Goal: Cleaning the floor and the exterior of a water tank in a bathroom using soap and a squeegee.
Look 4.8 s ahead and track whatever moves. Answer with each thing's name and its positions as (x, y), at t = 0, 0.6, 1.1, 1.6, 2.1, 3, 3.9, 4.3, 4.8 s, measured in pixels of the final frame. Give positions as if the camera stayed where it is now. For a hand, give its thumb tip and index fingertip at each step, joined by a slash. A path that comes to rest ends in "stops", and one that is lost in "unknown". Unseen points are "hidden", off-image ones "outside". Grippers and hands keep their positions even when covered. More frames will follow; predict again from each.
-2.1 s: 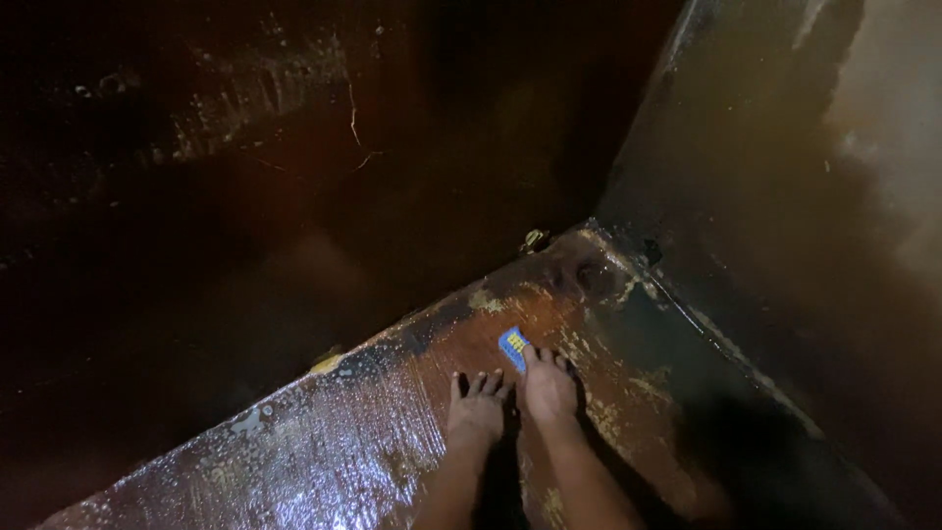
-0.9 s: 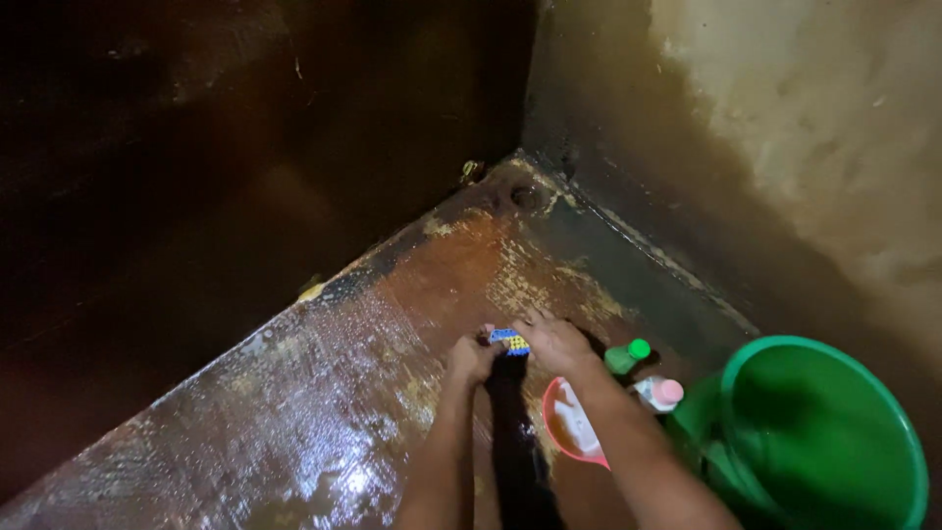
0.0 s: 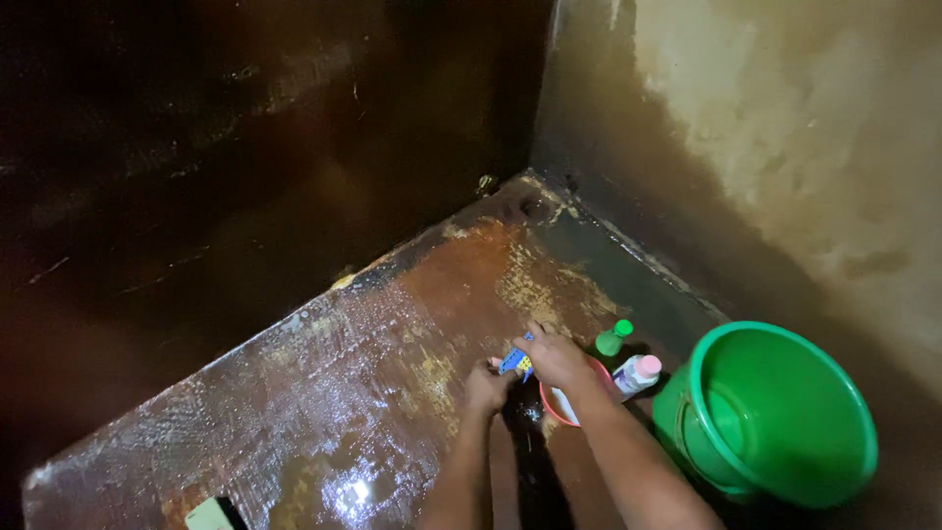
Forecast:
small blue scrub brush: (517, 359) (513, 388) (530, 399) (521, 343) stops
left hand: (518, 370)/(501, 365) (517, 404)/(498, 395) (528, 416)/(512, 389) (435, 266)/(423, 236) (204, 116)/(188, 56) unknown
right hand: (534, 356)/(518, 341) (517, 381)/(510, 369) (518, 376)/(515, 370) (448, 262)/(451, 241) (188, 66)/(196, 4) unknown

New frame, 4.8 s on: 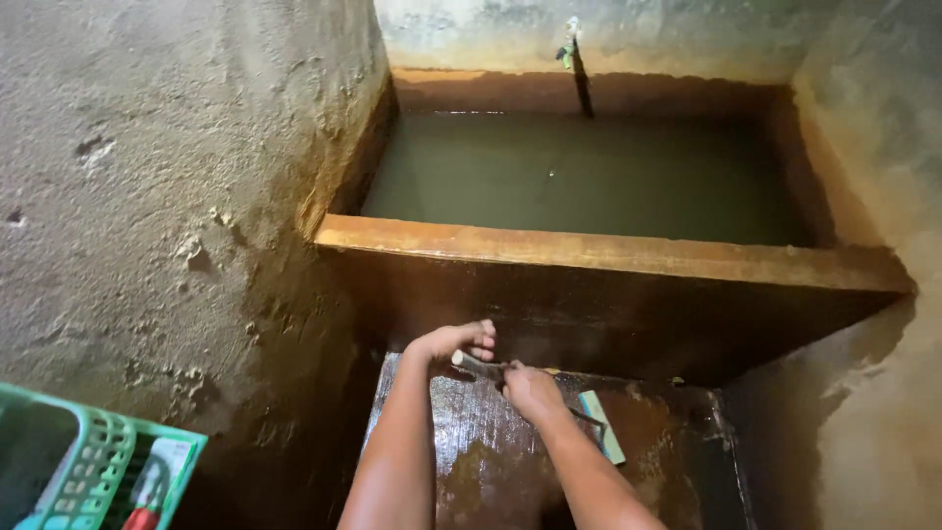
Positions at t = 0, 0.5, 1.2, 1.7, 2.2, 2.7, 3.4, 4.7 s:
long-handled floor brush with pale green head: (533, 390) (532, 388) (574, 434) (591, 444) (574, 432) (611, 470) (626, 440) (643, 452)
left hand: (478, 326)/(489, 345) (481, 389)/(476, 384) (515, 429)/(513, 429) (549, 423)/(558, 406) (546, 449)/(547, 442) (579, 505)/(576, 499) (600, 463)/(599, 466) (609, 476)/(611, 475)
right hand: (509, 382)/(507, 373) (495, 392)/(489, 385) (540, 424)/(545, 421) (561, 445)/(563, 441) (548, 448)/(554, 431) (590, 488)/(594, 484) (608, 438)/(602, 449) (623, 460)/(623, 473)

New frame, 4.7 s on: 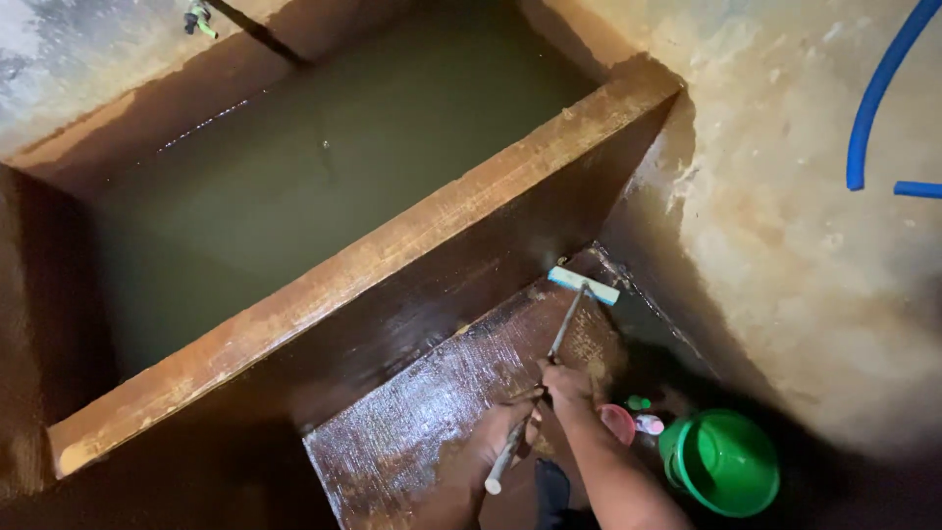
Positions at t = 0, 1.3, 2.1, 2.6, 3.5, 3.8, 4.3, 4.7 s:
long-handled floor brush with pale green head: (551, 361) (529, 389) (490, 423) (478, 476) (570, 406) (537, 455) (568, 425) (588, 398)
left hand: (532, 431)/(534, 425) (510, 471)/(512, 460) (481, 529)/(478, 514) outside (574, 510)/(577, 492) outside (554, 494)/(553, 492) (569, 468)/(572, 463)
right hand: (544, 370)/(553, 375) (528, 392)/(534, 396) (484, 419)/(483, 426) (481, 465)/(479, 461) (555, 404)/(559, 409) (520, 459)/(527, 455) (557, 423)/(560, 426) (572, 391)/(567, 400)

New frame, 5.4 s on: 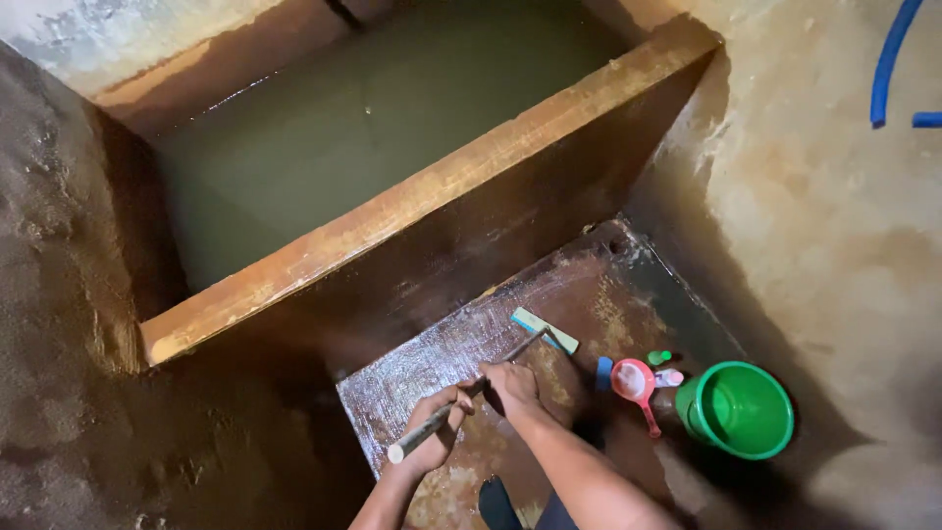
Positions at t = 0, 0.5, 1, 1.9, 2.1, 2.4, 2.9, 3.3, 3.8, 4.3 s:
long-handled floor brush with pale green head: (489, 374) (605, 350) (610, 343) (458, 411) (498, 383) (555, 369) (530, 413) (500, 387) (492, 423) (534, 385)
left hand: (467, 409)/(470, 410) (576, 406)/(584, 403) (599, 379)/(596, 380) (458, 467)/(450, 468) (517, 459)/(514, 458) (619, 429)/(603, 418) (594, 471)/(587, 464) (538, 434)/(532, 427) (525, 484)/(523, 478) (575, 429)/(568, 424)
right hand: (488, 371)/(493, 373) (597, 363)/(593, 358) (601, 346)/(598, 352) (461, 408)/(468, 410) (498, 395)/(505, 399) (548, 368)/(542, 364) (527, 418)/(527, 425) (499, 386)/(495, 386) (506, 446)/(503, 449) (541, 394)/(541, 399)

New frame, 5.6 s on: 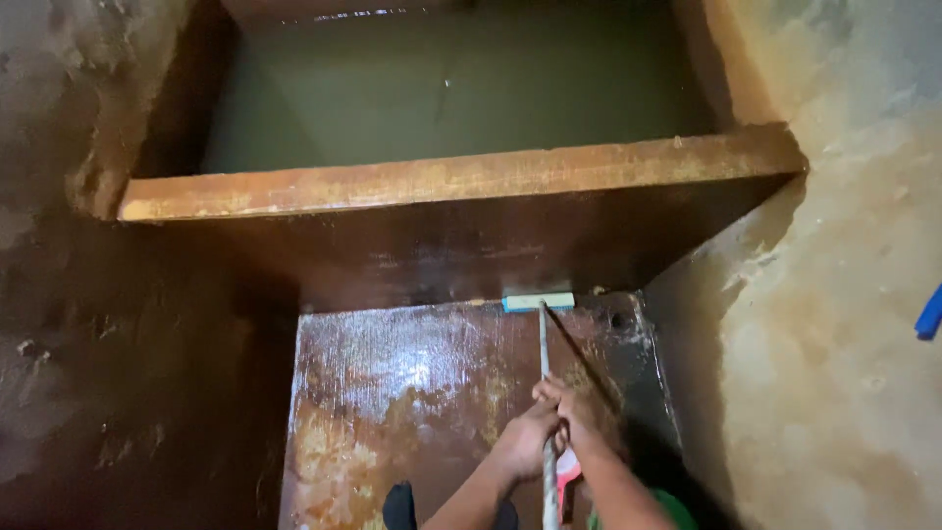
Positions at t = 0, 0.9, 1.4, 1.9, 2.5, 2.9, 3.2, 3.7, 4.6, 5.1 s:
long-handled floor brush with pale green head: (546, 383) (566, 395) (570, 410) (527, 422) (546, 398) (513, 387) (438, 387) (401, 395) (556, 302) (436, 342)
left hand: (562, 436)/(559, 427) (577, 473)/(580, 454) (571, 479)/(577, 468) (502, 496)/(519, 485) (518, 460)/(527, 453) (501, 443)/(495, 431) (440, 444)/(437, 430) (439, 400)/(419, 389) (584, 300)/(582, 294) (471, 330)/(468, 327)
right hand: (538, 394)/(536, 402) (554, 410)/(552, 408) (558, 430)/(554, 430) (511, 445)/(511, 442) (537, 403)/(530, 409) (508, 383)/(503, 391) (436, 390)/(433, 399) (429, 384)/(403, 373) (698, 233)/(691, 254) (553, 293)/(555, 312)

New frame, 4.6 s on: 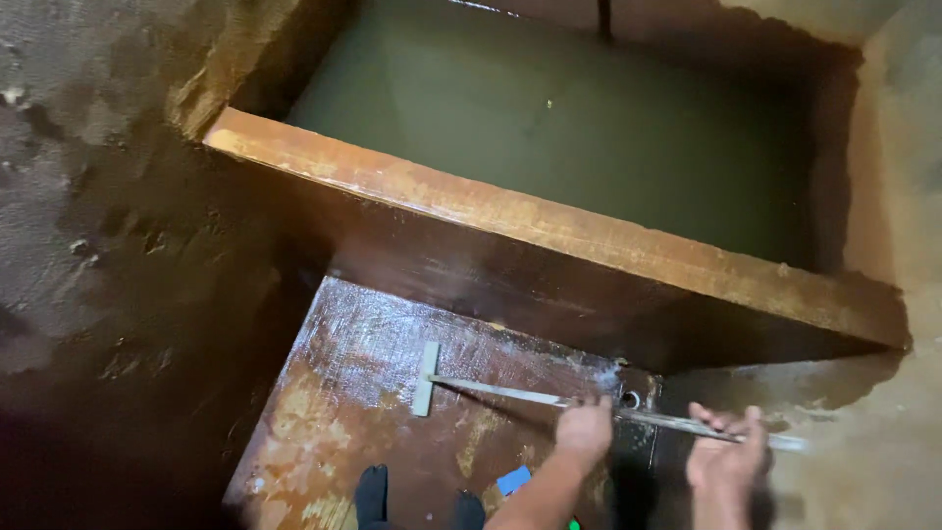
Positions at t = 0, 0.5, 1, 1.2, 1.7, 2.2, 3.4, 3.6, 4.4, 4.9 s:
long-handled floor brush with pale green head: (567, 402) (429, 383) (547, 395) (560, 406) (409, 361) (606, 424) (452, 357) (573, 381) (522, 377) (401, 357)
left hand: (596, 413)/(596, 403) (468, 384)/(467, 378) (574, 409)/(573, 392) (588, 419)/(586, 410) (438, 369)/(440, 357) (630, 435)/(630, 416) (475, 361)/(476, 346) (591, 392)/(589, 369) (544, 380)/(542, 374) (422, 361)/(423, 351)
right hand: (752, 410)/(734, 429) (568, 396)/(562, 418) (713, 430)/(700, 442) (740, 450)/(725, 467) (528, 390)/(520, 406) (798, 469)/(793, 493) (572, 358)/(567, 372) (728, 393)/(724, 415) (664, 389)/(658, 402) (510, 338)/(504, 353)

